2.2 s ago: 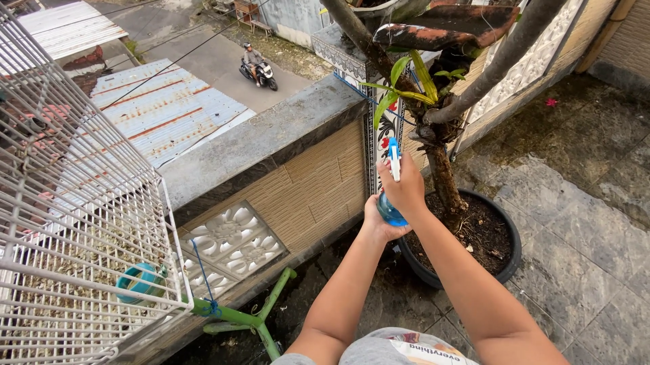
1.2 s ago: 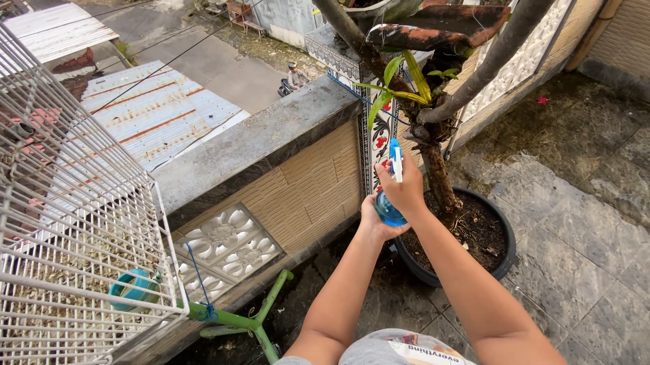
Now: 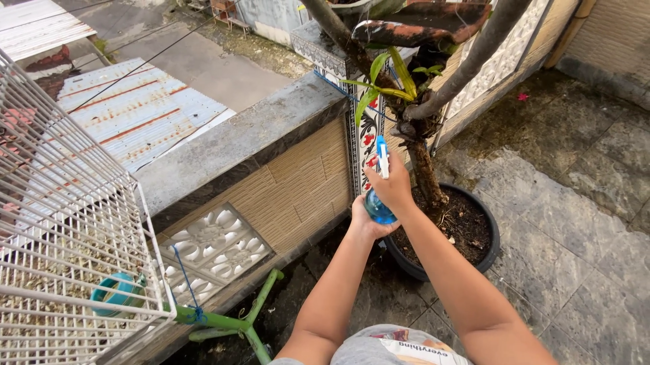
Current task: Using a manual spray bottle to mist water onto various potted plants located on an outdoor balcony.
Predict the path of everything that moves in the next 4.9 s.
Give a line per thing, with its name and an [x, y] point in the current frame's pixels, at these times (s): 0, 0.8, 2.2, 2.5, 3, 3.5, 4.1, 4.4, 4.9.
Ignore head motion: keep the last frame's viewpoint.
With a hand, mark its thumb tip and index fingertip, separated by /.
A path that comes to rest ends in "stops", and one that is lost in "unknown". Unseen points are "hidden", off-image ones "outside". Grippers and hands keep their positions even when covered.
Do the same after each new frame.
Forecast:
blue spray bottle with white trigger: [381, 190] [382, 189] [400, 192] [394, 193] [384, 195] [386, 195] [392, 191] [393, 189] [382, 187]
left hand: [369, 194]/[383, 200] [369, 192]/[382, 198] [382, 198]/[398, 203] [378, 198]/[395, 203] [368, 200]/[385, 204] [370, 201]/[385, 204] [374, 183]/[388, 191] [408, 218]/[385, 179] [401, 217]/[382, 186]
right hand: [366, 170]/[375, 160] [366, 165]/[377, 163] [389, 164]/[398, 168] [375, 167]/[388, 168] [364, 171]/[377, 173] [368, 169]/[379, 173] [374, 160]/[385, 168] [378, 159]/[388, 170] [373, 186]/[384, 152]

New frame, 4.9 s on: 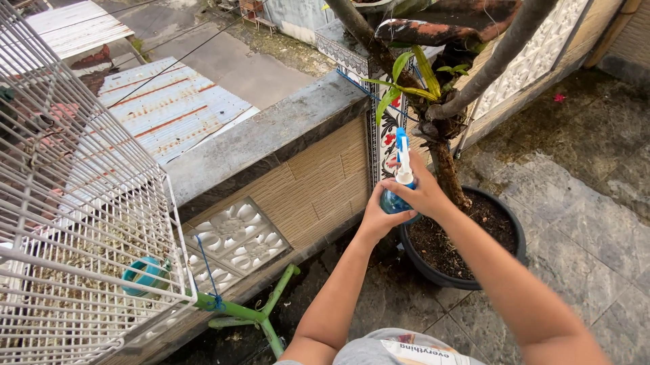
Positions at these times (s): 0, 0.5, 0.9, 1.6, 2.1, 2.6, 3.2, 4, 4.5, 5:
blue spray bottle with white trigger: [400, 184] [407, 179] [413, 178] [419, 177] [399, 177] [414, 173] [421, 173] [427, 174] stops
left hand: [418, 214]/[400, 182] [426, 218]/[401, 178] [434, 213]/[406, 180] [441, 212]/[411, 183] [407, 179]/[392, 174] [434, 168]/[395, 148] [449, 153]/[403, 138] [459, 156]/[411, 143] [453, 150]/[408, 141] [455, 152]/[417, 143]
right hand: [391, 183]/[404, 149] [387, 175]/[398, 151] [394, 169]/[408, 156] [402, 170]/[410, 160] [408, 189]/[410, 159] [408, 209]/[414, 165] [412, 211]/[422, 171] [411, 210]/[427, 174] stops

